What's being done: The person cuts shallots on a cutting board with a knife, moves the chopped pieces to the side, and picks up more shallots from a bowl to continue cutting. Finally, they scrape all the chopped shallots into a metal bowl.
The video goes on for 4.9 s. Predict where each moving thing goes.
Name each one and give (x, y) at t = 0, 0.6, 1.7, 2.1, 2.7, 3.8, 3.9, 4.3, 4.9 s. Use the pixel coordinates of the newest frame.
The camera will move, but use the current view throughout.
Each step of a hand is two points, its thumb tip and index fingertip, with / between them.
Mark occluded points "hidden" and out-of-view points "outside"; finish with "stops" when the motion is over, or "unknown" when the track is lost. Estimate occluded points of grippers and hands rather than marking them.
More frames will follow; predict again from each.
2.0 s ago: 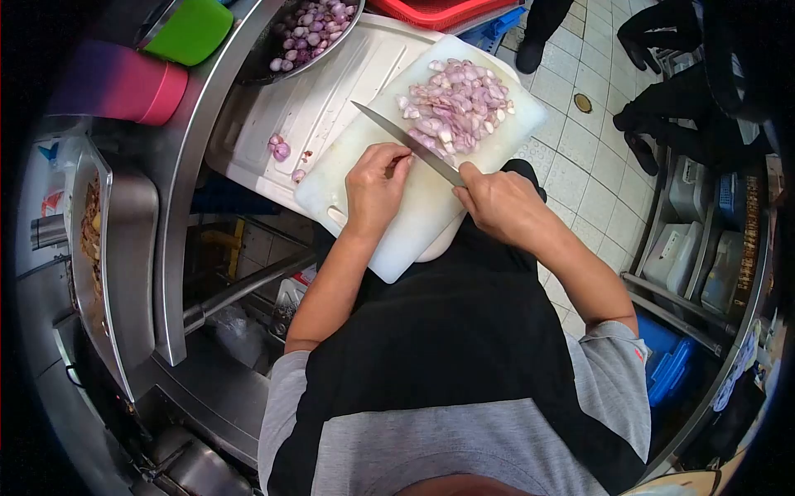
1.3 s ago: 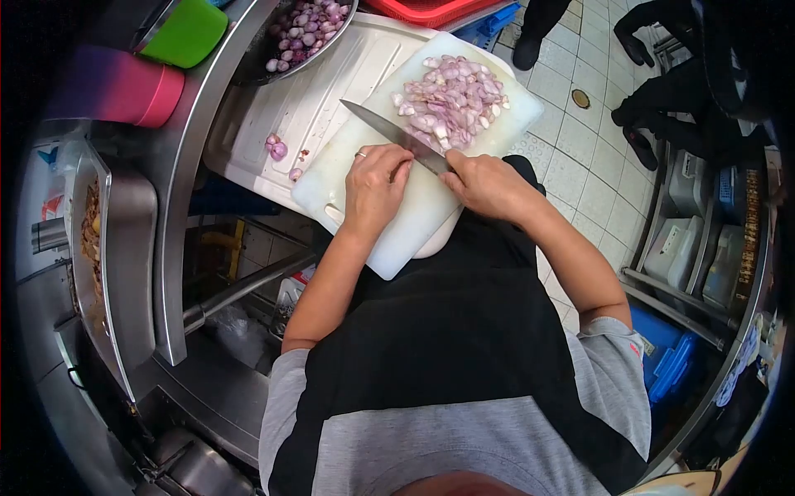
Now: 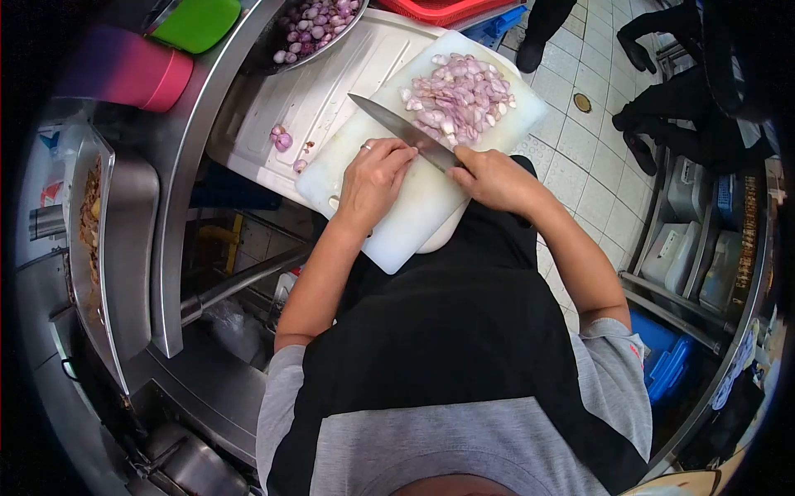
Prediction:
kitchen knife: (411, 134) (417, 141) (419, 148) (408, 123) (429, 134) (423, 137) (423, 140) (415, 145) (396, 132)
peeled purple shallot: (299, 165) (299, 165) (299, 165) (299, 165) (300, 165) (400, 149) (402, 149) stops
left hand: (405, 164)/(411, 150) (408, 161)/(412, 154) (408, 164)/(410, 157) (375, 158)/(380, 145) (294, 173)/(300, 156) (397, 159)/(388, 141) (399, 155)/(396, 142) stops
right hand: (452, 173)/(460, 163) (462, 186)/(475, 179) (459, 196)/(474, 189) (451, 169)/(466, 161) (472, 178)/(485, 173) (467, 185)/(482, 176) (469, 184)/(481, 178) (475, 189)/(481, 186) (455, 171)/(459, 167)

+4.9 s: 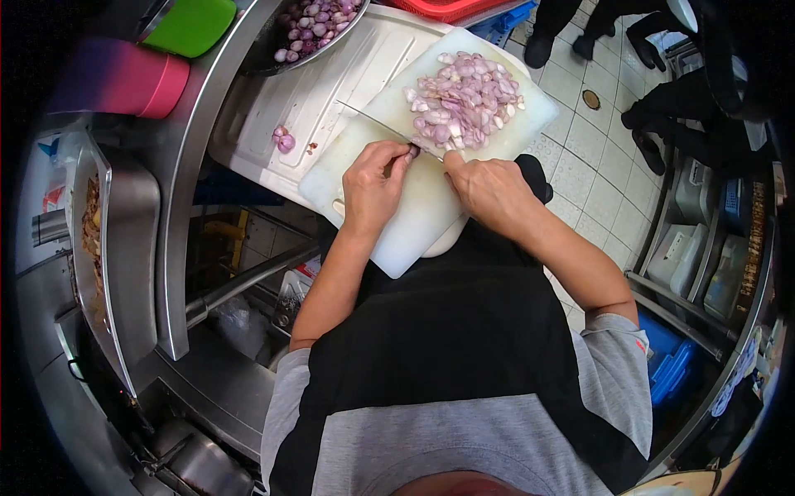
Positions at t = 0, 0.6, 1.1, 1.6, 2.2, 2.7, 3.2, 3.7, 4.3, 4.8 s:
kitchen knife: (400, 135) (408, 147) (409, 148) (410, 148) (397, 139) (400, 138) (427, 155) (423, 153) (409, 145) (405, 142)
right hand: (461, 176)/(465, 172) (473, 188)/(477, 184) (477, 193)/(480, 189) (474, 196)/(479, 191) (448, 180)/(462, 174) (444, 179)/(458, 168) (469, 203)/(485, 195) (473, 204)/(487, 194) (451, 193)/(466, 184) (447, 188)/(461, 182)

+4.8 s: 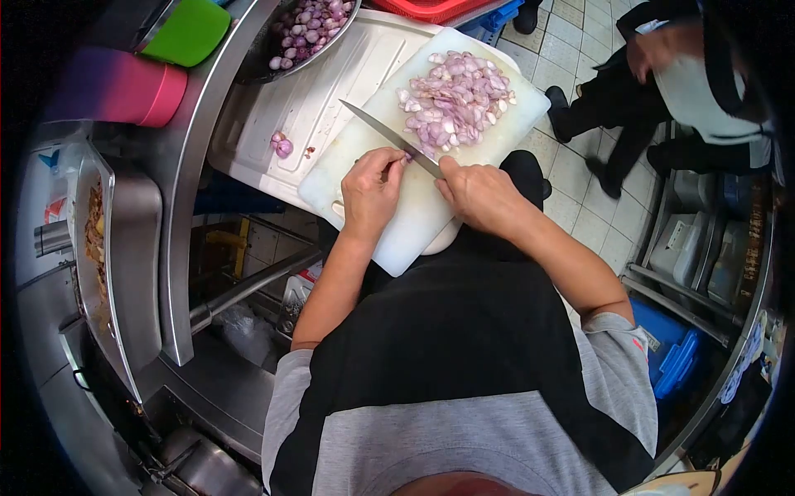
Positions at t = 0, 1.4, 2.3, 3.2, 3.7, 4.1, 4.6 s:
kitchen knife: (400, 141) (406, 150) (427, 145) (431, 163) (437, 166) stops
left hand: (402, 161)/(399, 155) (400, 162)/(397, 158) (342, 166)/(338, 153) (401, 175)/(400, 171) (405, 175)/(409, 165) stops
right hand: (443, 185)/(456, 178) (446, 200)/(462, 191) (469, 197)/(488, 193) (467, 207)/(481, 205) (471, 204)/(484, 216) (472, 202)/(479, 218) (473, 205)/(478, 220)

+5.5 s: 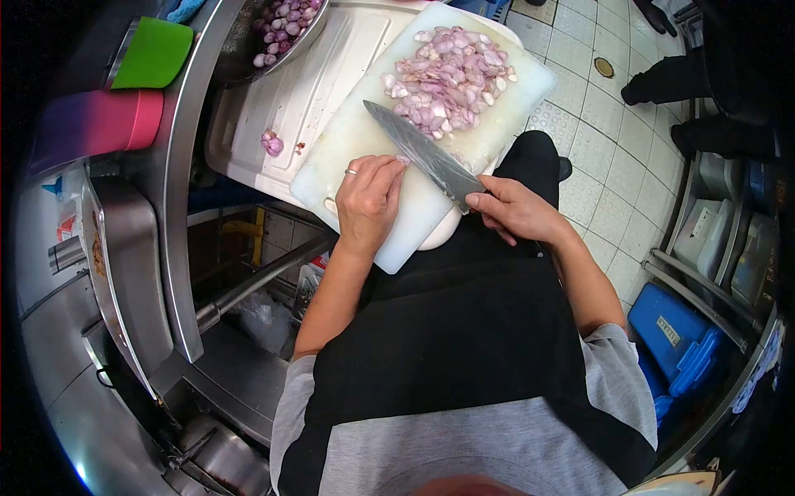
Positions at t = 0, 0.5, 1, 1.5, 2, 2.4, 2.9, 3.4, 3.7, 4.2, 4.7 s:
kitchen knife: (429, 157) (426, 161) (423, 162) (430, 154) (432, 84) (384, 96) (598, 112) (426, 136) (406, 146) (405, 139) (408, 137)
left hand: (397, 172)/(401, 162) (396, 173)/(400, 163) (398, 173)/(400, 165) (385, 154)/(387, 145) (394, 115)/(380, 89) (484, 107)/(496, 85) (444, 87)/(443, 73) (272, 133)/(271, 125) (266, 134)/(265, 130) (269, 148)/(270, 136) (264, 161)/(261, 150)
right hand: (467, 196)/(475, 212) (463, 202)/(470, 218) (456, 204)/(472, 212) (475, 197)/(492, 189) (510, 119)/(533, 101) (523, 126)/(537, 100) (629, 184)/(643, 168) (476, 194)/(486, 180) (457, 198)/(475, 186) stops

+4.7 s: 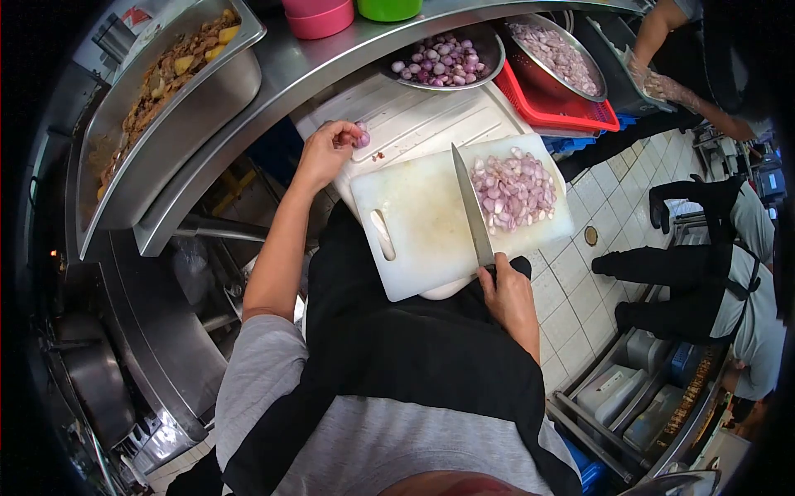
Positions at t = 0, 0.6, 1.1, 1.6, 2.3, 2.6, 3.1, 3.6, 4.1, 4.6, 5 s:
kitchen knife: (475, 212) (474, 213) (475, 214) (471, 212) (477, 226) (462, 200) (459, 197) (457, 197) (456, 198) (459, 203) (467, 211)
round purple shallot: (361, 139) (360, 137) (411, 168) (456, 209) stops
left hand: (351, 142)/(355, 133) (351, 135)/(350, 124) (412, 175)/(415, 160) (451, 214)/(459, 204) (453, 212)/(456, 204) stops
right hand: (481, 271)/(496, 269) (483, 269)/(498, 266) (478, 270)/(496, 270) (478, 270)/(494, 268) (499, 286)/(513, 283) (480, 254)/(492, 252) (477, 249)/(488, 246) (477, 250)/(488, 246) (475, 253)/(488, 249) (480, 258)/(491, 255) (492, 270)/(504, 265)

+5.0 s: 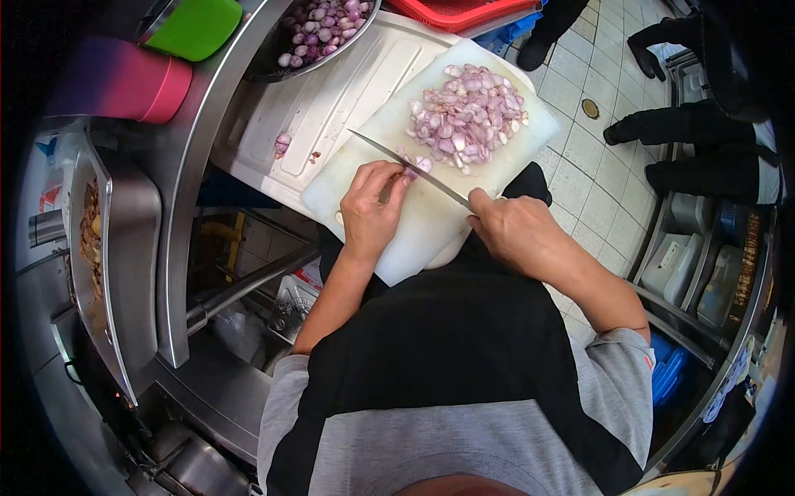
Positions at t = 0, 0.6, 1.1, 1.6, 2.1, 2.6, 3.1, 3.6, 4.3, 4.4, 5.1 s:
kitchen knife: (417, 172) (416, 172) (403, 165) (403, 165) (413, 165) (417, 173) (405, 161) (412, 170) (421, 163) (417, 166) (410, 165)
left hand: (404, 179)/(399, 169) (404, 180)/(397, 169) (405, 179)/(399, 169) (406, 179)/(400, 170) (412, 186)/(411, 174) (406, 188)/(407, 178) (405, 187)/(406, 176) (405, 188)/(406, 178) (417, 185)/(416, 172) (417, 186)/(417, 176) (412, 185)/(415, 179)
right hand: (475, 224)/(487, 211) (471, 223)/(489, 212) (454, 209)/(468, 198) (445, 213)/(458, 202) (461, 208)/(474, 197) (463, 219)/(476, 206) (447, 207)/(461, 196) (455, 212)/(470, 200) (466, 210)/(480, 197) (464, 212)/(477, 200) (464, 207)/(473, 198)

